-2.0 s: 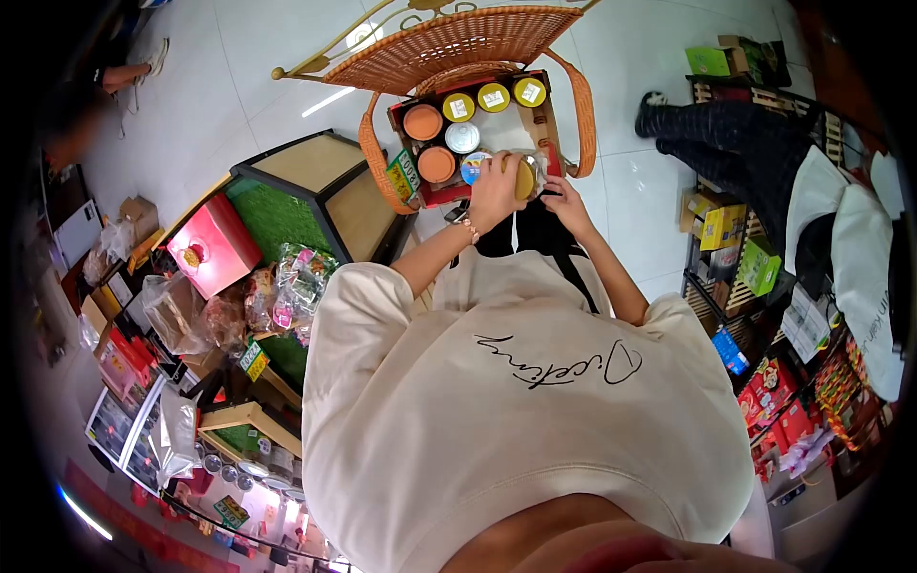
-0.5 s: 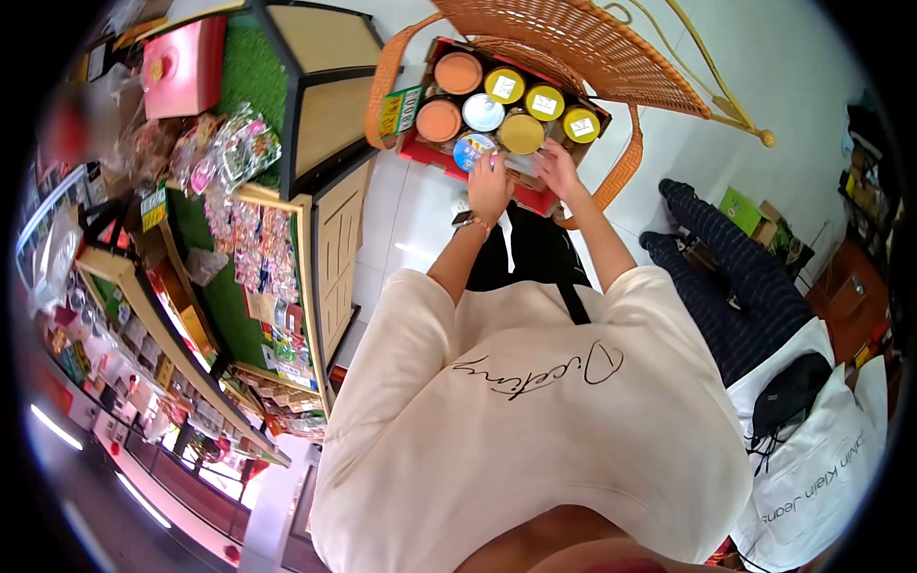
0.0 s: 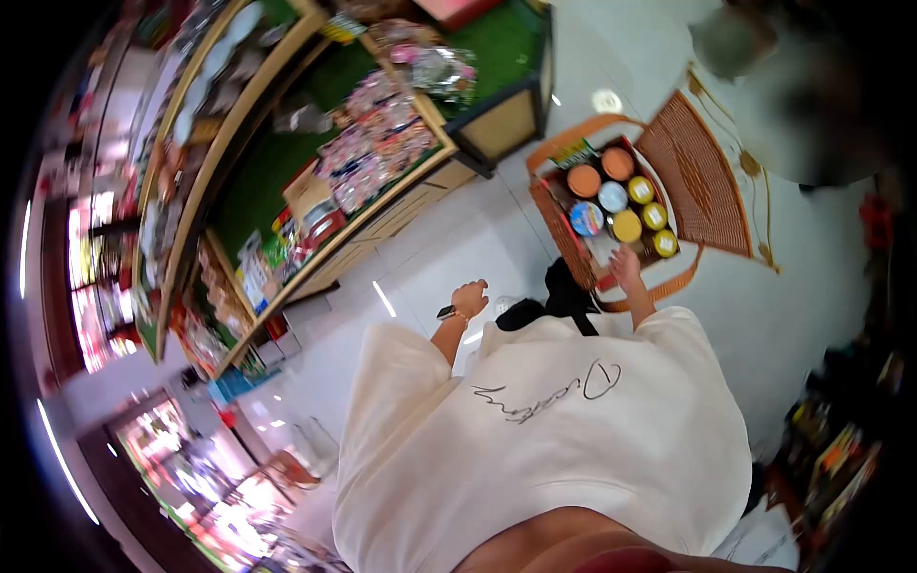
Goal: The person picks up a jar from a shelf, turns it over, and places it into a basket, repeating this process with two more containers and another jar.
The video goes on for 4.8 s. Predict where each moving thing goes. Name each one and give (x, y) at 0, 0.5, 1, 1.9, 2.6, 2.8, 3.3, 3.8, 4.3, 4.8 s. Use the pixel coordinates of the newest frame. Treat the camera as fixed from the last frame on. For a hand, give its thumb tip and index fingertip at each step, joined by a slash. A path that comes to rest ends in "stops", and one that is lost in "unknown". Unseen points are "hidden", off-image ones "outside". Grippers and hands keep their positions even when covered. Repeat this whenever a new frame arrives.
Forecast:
clear jar of dried fruit with patterned lid: hidden hidden hidden hidden (151, 315) (151, 315) (151, 315) (149, 319) (149, 357) (182, 386)
left hand: (485, 299)/(483, 288) (447, 366)/(437, 362) (419, 391)/(423, 390) (345, 394)/(350, 393) (259, 386)/(262, 384) (227, 364)/(229, 361) (163, 335)/(157, 335) (148, 322)/(142, 323) (145, 373)/(138, 350) (173, 400)/(164, 374)
right hand: (622, 244)/(615, 244) (470, 262)/(468, 256) (443, 271)/(444, 267) (306, 320)/(310, 317) (220, 348)/(220, 346) (218, 337)/(219, 335) (171, 340)/(167, 335) (157, 340)/(149, 328) (149, 368)/(144, 349) (182, 398)/(189, 394)

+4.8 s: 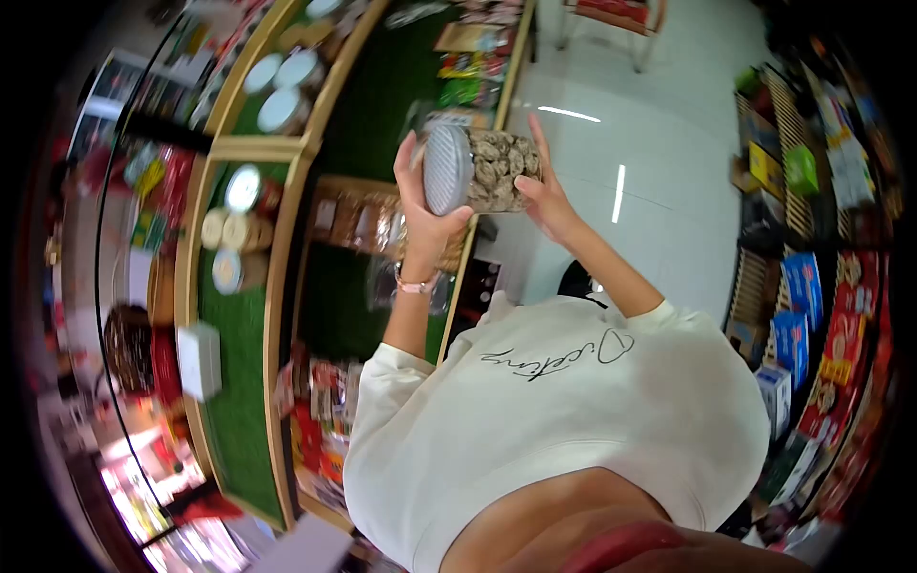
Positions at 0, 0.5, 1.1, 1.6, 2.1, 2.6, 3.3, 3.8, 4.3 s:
clear jar of dried fruit with patterned lid: (480, 169) (671, 125) (702, 90) outside outside outside outside outside outside
left hand: (480, 208)/(411, 134) (687, 157)/(666, 79) (716, 104)/(698, 53) (677, 1)/outside outside outside outside outside outside
right hand: (511, 177)/(536, 114) (695, 131)/(696, 114) (722, 89)/(711, 92) outside outside outside outside outside outside

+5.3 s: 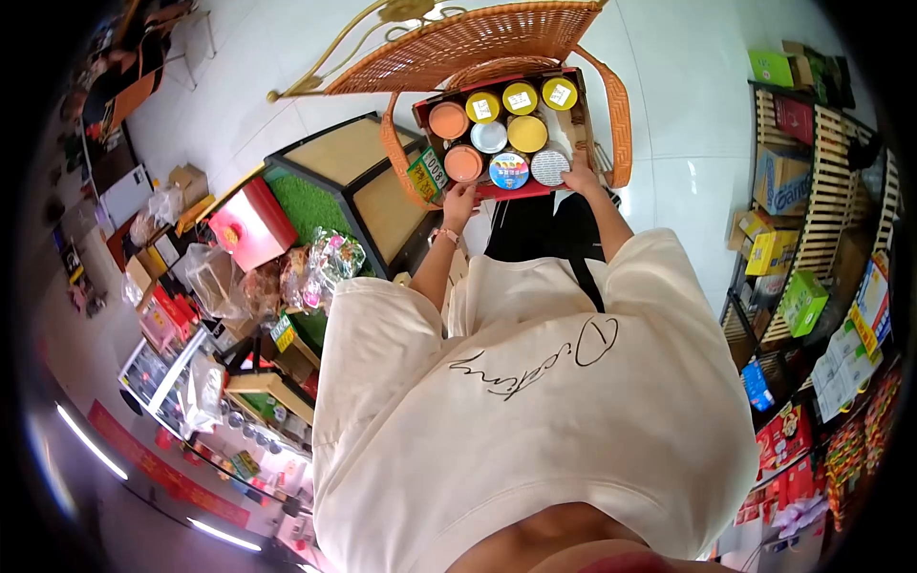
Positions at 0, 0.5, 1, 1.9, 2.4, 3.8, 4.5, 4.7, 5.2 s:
jar with silver lid and gold seal: hidden hidden hidden hidden hidden (441, 516) (468, 528) (478, 518) (503, 515)
left hand: (472, 185)/(475, 184) (525, 298)/(527, 296) (569, 349)/(574, 343) (601, 410)/(603, 403) (593, 407)/(593, 401) (445, 513)/(442, 519) (471, 529)/(463, 529) (485, 523)/(470, 520) (511, 522)/(492, 517)
right hand: (563, 172)/(572, 147) (639, 150)/(640, 147) (592, 177)/(588, 169) (516, 372)/(516, 362) (507, 383)/(504, 381) (455, 513)/(450, 514) (477, 520)/(456, 522) (490, 516)/(470, 513) (509, 514)/(503, 508)

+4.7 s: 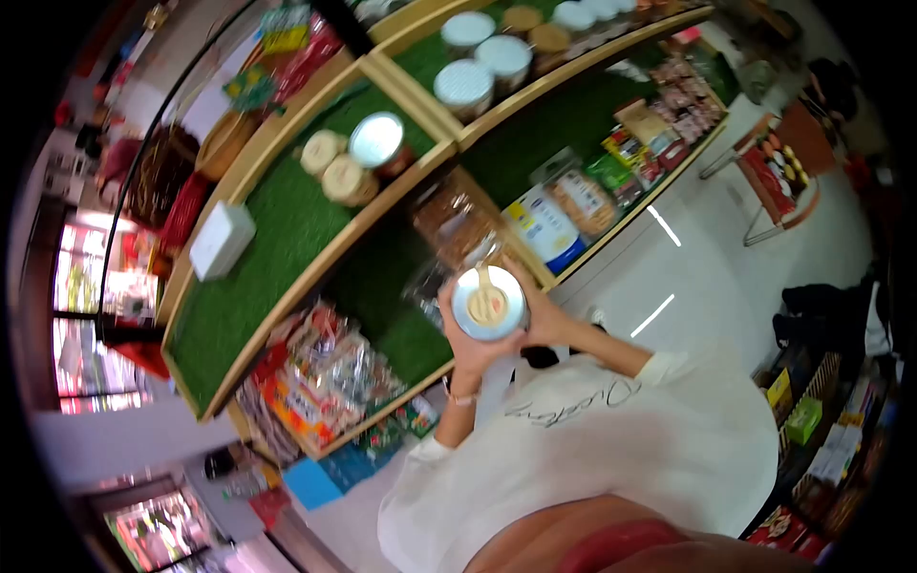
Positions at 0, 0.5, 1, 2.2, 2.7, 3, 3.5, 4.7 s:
jar with silver lid and gold seal: (489, 302) (709, 285) (786, 266) (823, 174) (832, 164) (829, 171) (812, 186) (802, 185)
left hand: (521, 329)/(459, 278) (724, 316)/(716, 252) (798, 288)/(793, 246) (829, 179)/(826, 163) (838, 167)/(835, 155) (831, 170)/(834, 162) (811, 185)/(816, 181) (786, 179)/(783, 179)
right hand: (503, 349)/(506, 259) (693, 318)/(713, 274) (776, 290)/(788, 265) (821, 176)/(826, 180) (830, 169)/(834, 167) (825, 173)/(833, 174) (808, 193)/(803, 198) (807, 191)/(801, 194)

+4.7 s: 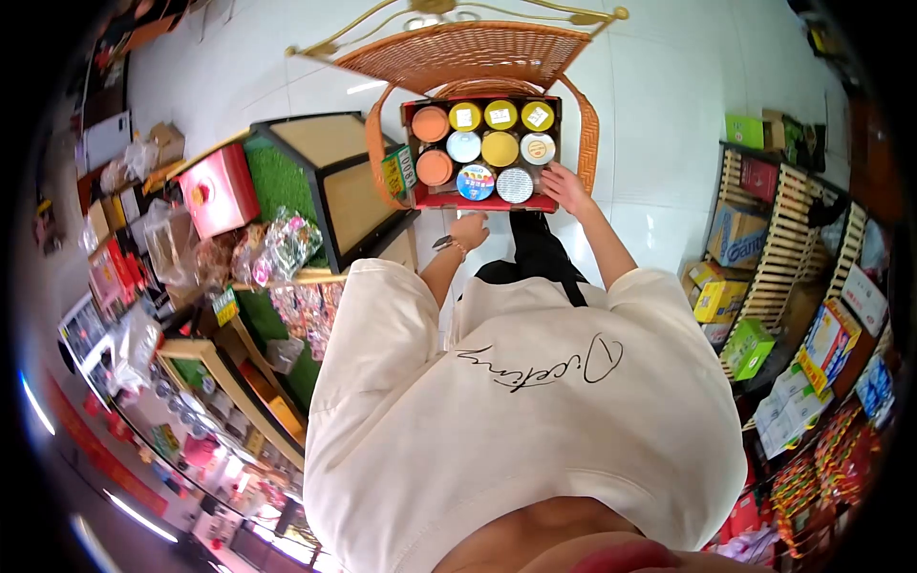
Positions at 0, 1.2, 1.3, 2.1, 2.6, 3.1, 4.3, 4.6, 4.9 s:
red-labelled can with silver pull-tab lid: (349, 521) (349, 521) (349, 521) (349, 521) (349, 521) (349, 521) (368, 532) (394, 530) (416, 528)
left hand: (485, 231)/(485, 219) (519, 417)/(512, 410) (526, 422)/(519, 416) (496, 464)/(495, 462) (521, 453)/(525, 448) (475, 481)/(475, 478) (378, 533)/(371, 534) (398, 540)/(382, 538) (419, 539)/(407, 538)
right hand: (554, 165)/(550, 163) (454, 335)/(456, 327) (451, 350)/(453, 341) (445, 534)/(448, 537) outside outside (377, 538)/(355, 540) (402, 536)/(380, 532) (420, 534)/(406, 533)

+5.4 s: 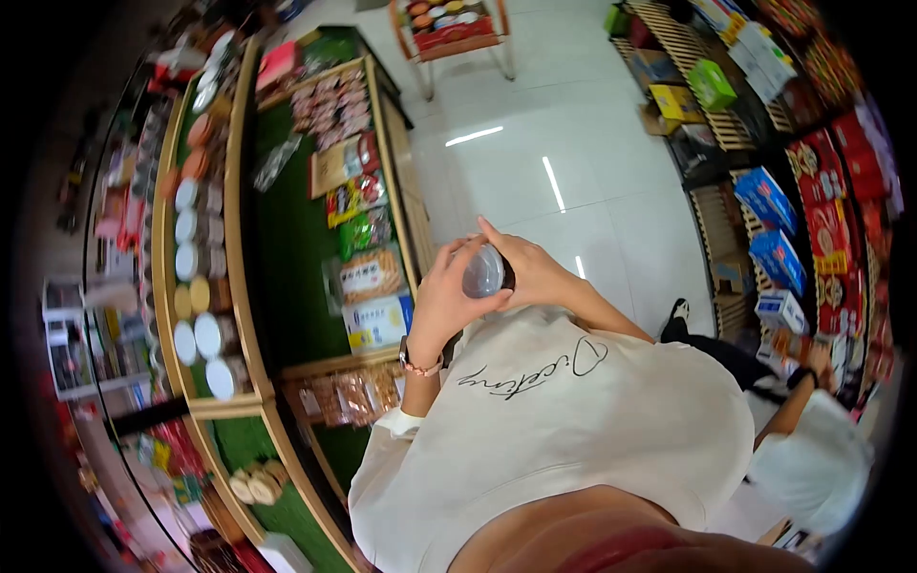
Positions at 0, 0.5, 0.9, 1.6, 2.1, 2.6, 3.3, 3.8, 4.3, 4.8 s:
red-labelled can with silver pull-tab lid: (487, 271) (582, 155) (567, 101) outside outside outside (468, 6) (467, 3) (465, 10) (466, 13)
left hand: (505, 296)/(479, 238) (598, 167)/(598, 123) (579, 103)/(577, 72) outside outside outside outside outside outside (472, 3)/outside
right hand: (497, 302)/(482, 217) (587, 181)/(602, 106) (575, 115)/(583, 56) outside outside outside outside outside (472, 5)/(473, 9) (476, 10)/(475, 11)

